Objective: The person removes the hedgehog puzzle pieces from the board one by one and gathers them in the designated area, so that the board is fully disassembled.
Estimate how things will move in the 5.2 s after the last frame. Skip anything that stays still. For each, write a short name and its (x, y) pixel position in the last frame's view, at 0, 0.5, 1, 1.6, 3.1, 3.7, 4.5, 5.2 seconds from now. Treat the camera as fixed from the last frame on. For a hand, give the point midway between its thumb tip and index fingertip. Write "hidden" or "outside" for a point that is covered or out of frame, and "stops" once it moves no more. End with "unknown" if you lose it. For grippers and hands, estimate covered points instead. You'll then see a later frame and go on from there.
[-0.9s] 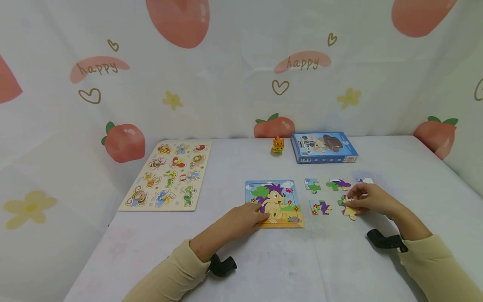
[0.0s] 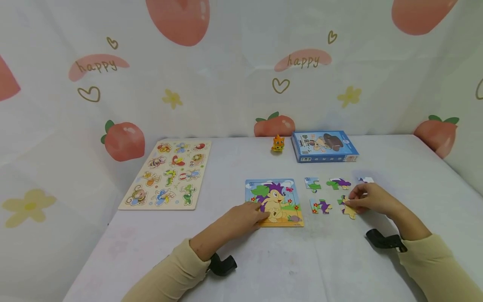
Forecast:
puzzle piece with hedgehog's snout and red flowers: (288, 200) (288, 200) (288, 200) (285, 200) (288, 199) (318, 194) (371, 201) (379, 205)
left hand: (265, 224) (266, 225) (281, 225) stops
right hand: (347, 204) (339, 186) (295, 184) (280, 197) (290, 196) (322, 189) (374, 195) (381, 201)

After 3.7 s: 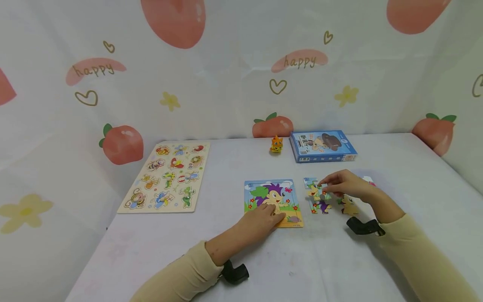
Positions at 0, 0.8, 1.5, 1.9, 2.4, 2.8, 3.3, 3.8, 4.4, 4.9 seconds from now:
puzzle piece with hedgehog's snout and red flowers: (316, 194) (369, 200) (377, 204) stops
left hand: (280, 222) (280, 223) (281, 223) (281, 223) (281, 223) (281, 223) (270, 210) (256, 200) (252, 208) unknown
right hand: (320, 189) (372, 194) (380, 200) (378, 202) (379, 205) (379, 204) (351, 185) (292, 183) (257, 208) (254, 212)

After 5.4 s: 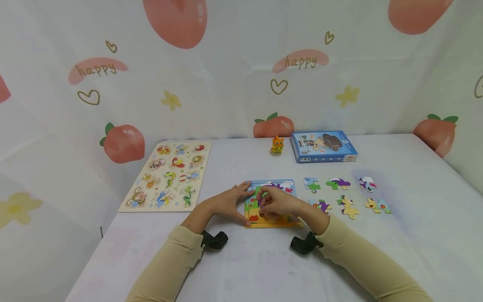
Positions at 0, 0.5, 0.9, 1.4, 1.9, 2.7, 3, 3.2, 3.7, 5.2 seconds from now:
corner puzzle piece with red apple: (257, 215) (270, 210) (297, 212) (321, 220) (326, 230) stops
right hand: (255, 207) (270, 203) (298, 204) (321, 213) (325, 224) (324, 226) (326, 228) (327, 226) (301, 207) (274, 215)

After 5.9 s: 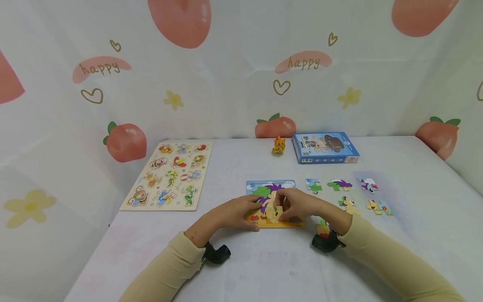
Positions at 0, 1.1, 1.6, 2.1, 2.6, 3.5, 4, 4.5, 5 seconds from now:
yellow puzzle piece with hedgehog's belly and feet: (274, 214) (300, 215) (325, 218) (343, 222) (358, 230) stops
right hand: (277, 214) (303, 212) (327, 213) (346, 216) (361, 225) (363, 233) (364, 233) (339, 208) (293, 206)

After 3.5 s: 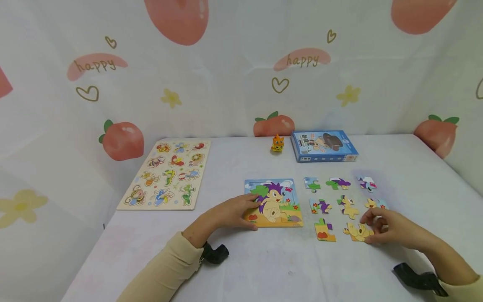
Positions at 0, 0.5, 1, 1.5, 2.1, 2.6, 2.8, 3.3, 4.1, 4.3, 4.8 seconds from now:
corner puzzle piece with grey stone: (293, 217) (293, 217) (293, 217) (293, 217) (292, 216) (291, 214) (291, 214) (304, 208) (367, 215) (379, 220) hidden
left hand: (258, 218) (258, 218) (265, 221) (271, 226) (271, 226) unknown
right hand: (362, 232) (362, 232) (338, 207) (291, 205) (286, 211) (287, 207) (288, 206) (304, 202) (364, 207) (376, 212) unknown

